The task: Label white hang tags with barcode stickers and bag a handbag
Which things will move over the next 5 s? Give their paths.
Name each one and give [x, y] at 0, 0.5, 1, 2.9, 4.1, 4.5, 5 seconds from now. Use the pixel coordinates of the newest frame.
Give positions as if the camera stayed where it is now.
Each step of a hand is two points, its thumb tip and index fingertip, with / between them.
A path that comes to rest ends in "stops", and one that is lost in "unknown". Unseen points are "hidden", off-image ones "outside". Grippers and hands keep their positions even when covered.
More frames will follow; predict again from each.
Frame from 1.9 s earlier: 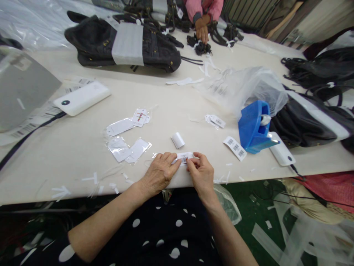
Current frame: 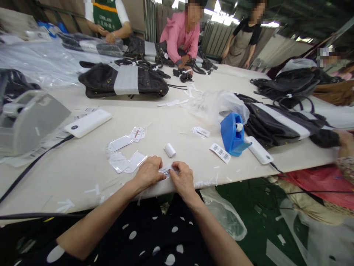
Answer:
white hang tag with barcode: [167, 171] [171, 173] [198, 138] hidden hidden hidden hidden
curled white backing paper: [170, 150] [170, 150] [170, 150] [170, 150] [177, 156] [175, 161] [167, 164]
left hand: [164, 173]/[161, 170] [174, 176]/[171, 170] [167, 163]/[163, 152] [158, 157]/[160, 152] [175, 156]/[175, 157] [172, 156]/[171, 154] [165, 165]/[164, 169]
right hand: [173, 171]/[172, 167] [178, 173]/[177, 168] [205, 136]/[202, 139] [158, 82]/[158, 82] [181, 153]/[180, 149] [184, 163]/[178, 160] [177, 169]/[170, 167]

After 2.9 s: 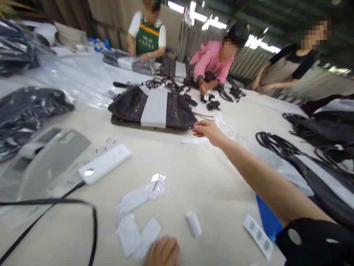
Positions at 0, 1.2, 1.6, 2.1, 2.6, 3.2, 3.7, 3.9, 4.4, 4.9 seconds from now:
curled white backing paper: [194, 224] [203, 239] [201, 253] [192, 262] [184, 261] outside outside stops
white hang tag with red logo: [157, 185] [157, 185] [157, 185] [157, 185] [157, 185] [157, 185] [158, 186] [150, 187] [192, 235] outside
left hand: [181, 245]/[184, 233] [208, 260]/[207, 260] [205, 263]/[201, 250] outside outside [168, 247]/[166, 235] [159, 193]/[155, 181] [156, 181]/[151, 180] [191, 246]/[184, 235] outside
right hand: [193, 128]/[193, 127] [217, 256]/[213, 239] outside outside outside outside outside outside [201, 250]/[197, 242] outside

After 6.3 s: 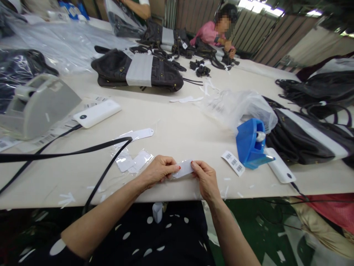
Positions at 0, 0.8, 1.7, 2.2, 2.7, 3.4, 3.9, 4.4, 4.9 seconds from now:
white hang tag with red logo: [183, 169] [192, 165] [193, 165] hidden hidden hidden hidden [194, 166] [194, 166]
short barcode sticker sheet: [233, 163] [233, 163] [230, 153] [205, 159] [194, 169] [187, 171] [193, 168] [184, 148] [184, 145]
single barcode sticker: hidden hidden hidden hidden hidden hidden hidden [208, 158] [202, 168]
left hand: [181, 166]/[176, 171] [181, 161]/[181, 162] [178, 162]/[185, 164] [204, 166]/[203, 166] [198, 166]/[197, 165] [191, 167]/[187, 170] [193, 168]/[191, 170] [184, 150]/[183, 152] [187, 153]/[187, 155]
right hand: [193, 164]/[190, 166] [201, 162]/[199, 168] [226, 153]/[236, 143] [205, 160]/[215, 145] [195, 166]/[191, 159] [192, 163]/[186, 166] [206, 155]/[201, 166] [214, 158]/[210, 155] [199, 176]/[213, 162]

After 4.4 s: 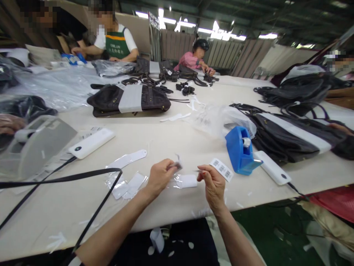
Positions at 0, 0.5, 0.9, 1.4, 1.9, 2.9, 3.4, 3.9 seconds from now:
short barcode sticker sheet: [176, 164] [173, 162] [166, 169] stops
single barcode sticker: [198, 171] [191, 183] [185, 202] [187, 210] [188, 202] [182, 205] [182, 190] [188, 182]
thin white paper strip: hidden hidden hidden [179, 196] [177, 221] hidden hidden hidden
left hand: [176, 166]/[176, 169] [177, 170]/[178, 171] [193, 188]/[191, 193] [184, 183]/[180, 194] [185, 206]/[178, 213] [182, 196]/[176, 185] [177, 189]/[170, 180] [182, 196]/[178, 201]
right hand: [203, 170]/[199, 167] [190, 191]/[198, 175] [188, 212]/[195, 180] [192, 224]/[198, 179] [190, 210]/[201, 180] [188, 211]/[194, 178] [186, 193]/[189, 192] [190, 179]/[193, 181]

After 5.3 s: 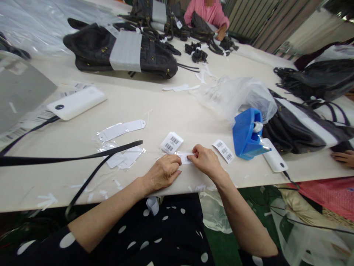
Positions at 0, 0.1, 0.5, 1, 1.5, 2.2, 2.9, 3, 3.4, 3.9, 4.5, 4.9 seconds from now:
white hang tag with red logo: [185, 158] [186, 158] [185, 159] [184, 162] [179, 162] [167, 166] [166, 161] [171, 162] [173, 168] [182, 162] [197, 127] [197, 127]
single barcode sticker: [188, 159] [189, 159] [188, 158] [187, 162] [181, 162] [174, 163] [167, 164] [172, 164] [175, 170] [183, 164] [197, 128] [197, 128]
thin white paper strip: hidden hidden hidden hidden hidden hidden [152, 171] [156, 171] [153, 163] [149, 152] [36, 164] [48, 189]
left hand: [180, 172]/[177, 175] [180, 172]/[177, 174] [180, 170]/[177, 174] [171, 167]/[166, 173] [171, 170]/[166, 177] [168, 167]/[163, 178] [173, 174]/[165, 186] [176, 177]/[167, 188] [165, 170]/[160, 182] [154, 137]/[149, 146] [26, 153]/[35, 156] [29, 186]/[52, 186]
right hand: [191, 156]/[193, 153] [191, 155]/[194, 152] [193, 168]/[191, 158] [190, 165]/[192, 158] [181, 163]/[184, 157] [170, 173]/[174, 165] [182, 169]/[179, 164] [179, 173]/[176, 167] [182, 172]/[178, 173] [189, 166]/[186, 168] [157, 150]/[154, 142] [69, 186]/[75, 181]

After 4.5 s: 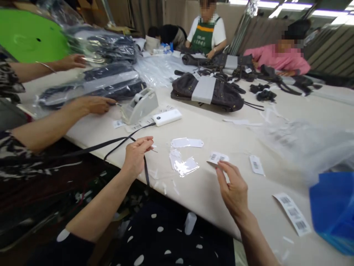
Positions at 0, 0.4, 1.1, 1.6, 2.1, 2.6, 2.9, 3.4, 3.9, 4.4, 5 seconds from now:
short barcode sticker sheet: [218, 158] [218, 158] [218, 158] [218, 158] [218, 158] [218, 158] [218, 158] [218, 158] [218, 158] [223, 161] [228, 166]
thin white paper strip: [153, 149] [158, 166] [160, 173] [165, 175] [169, 175] [173, 176] [175, 179] hidden hidden hidden hidden
left hand: [153, 141]/[154, 144] [154, 160]/[159, 165] [158, 165]/[160, 173] [163, 171]/[164, 176] [167, 172]/[167, 176] [170, 173]/[170, 178] [173, 176]/[174, 181] [184, 182]/[179, 193] [203, 190]/[199, 194] [216, 167]/[227, 155] [204, 145]/[207, 136]
right hand: [221, 172]/[219, 164] [169, 170]/[167, 168] [164, 177]/[166, 170] [170, 178]/[165, 172] [175, 181]/[170, 171] [181, 182]/[174, 177] [182, 184]/[175, 175] [187, 195]/[181, 198] [238, 222]/[247, 225] [244, 198]/[242, 198] [237, 194]/[235, 192]

